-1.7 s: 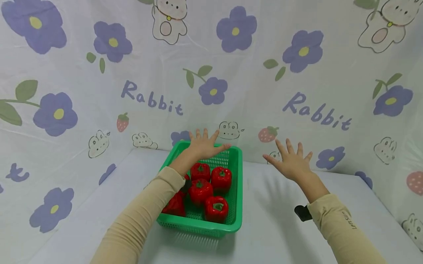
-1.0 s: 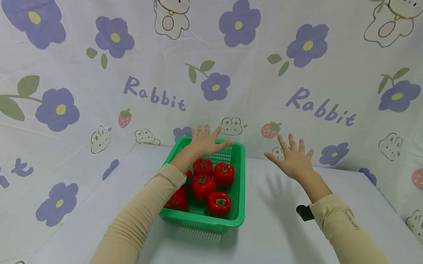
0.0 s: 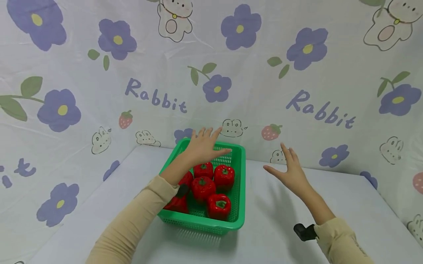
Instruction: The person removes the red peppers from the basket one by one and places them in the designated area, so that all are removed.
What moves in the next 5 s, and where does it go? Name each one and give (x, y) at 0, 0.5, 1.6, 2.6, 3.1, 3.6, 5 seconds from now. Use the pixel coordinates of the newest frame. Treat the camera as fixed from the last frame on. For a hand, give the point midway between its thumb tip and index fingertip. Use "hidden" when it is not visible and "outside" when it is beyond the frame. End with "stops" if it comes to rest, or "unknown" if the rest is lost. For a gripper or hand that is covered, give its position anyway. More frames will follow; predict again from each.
left hand: (228, 138) (220, 138) (189, 140) (175, 157) (177, 160) stops
right hand: (272, 153) (271, 154) (263, 157) unknown

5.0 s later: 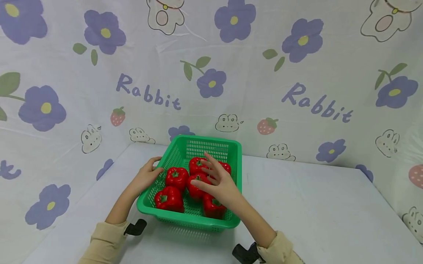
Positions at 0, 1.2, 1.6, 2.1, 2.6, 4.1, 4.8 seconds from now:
red bell pepper: (169, 199) (169, 199) (169, 199) (169, 199) (167, 197) (168, 195) (175, 189)
right hand: (204, 163) (181, 183) (177, 188) (177, 188) (176, 189) (180, 187) (186, 179)

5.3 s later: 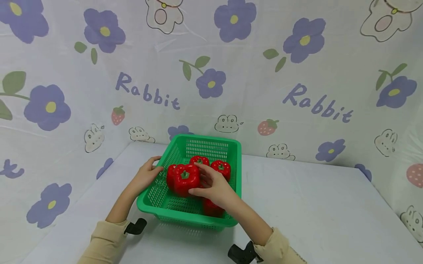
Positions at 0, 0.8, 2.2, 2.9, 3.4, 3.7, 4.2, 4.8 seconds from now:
red bell pepper: (186, 180) (212, 157) (262, 164) (270, 170) (271, 176) (272, 180) stops
right hand: (197, 171) (220, 156) (263, 159) (270, 166) (272, 172) stops

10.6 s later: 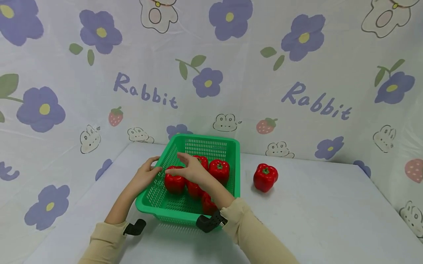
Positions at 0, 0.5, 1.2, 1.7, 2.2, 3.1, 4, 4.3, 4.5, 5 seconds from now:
red bell pepper: (174, 180) (174, 180) (173, 180) (172, 180) (173, 176) (188, 165) (231, 160) (251, 157) (263, 157) (290, 162)
right hand: (180, 158) (179, 164) (180, 168) (180, 168) (179, 165) (196, 156) (239, 150) (258, 149) (270, 148) (294, 153)

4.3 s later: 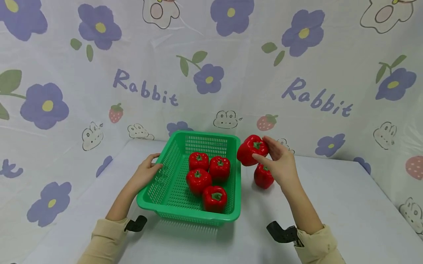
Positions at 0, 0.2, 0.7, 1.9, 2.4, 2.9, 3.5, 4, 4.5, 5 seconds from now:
red bell pepper: (252, 150) (264, 150) (291, 155) (291, 177) stops
right hand: (259, 144) (270, 144) (295, 149) (292, 169) (291, 167) (293, 166) (286, 156) (270, 152) (252, 152) (233, 156)

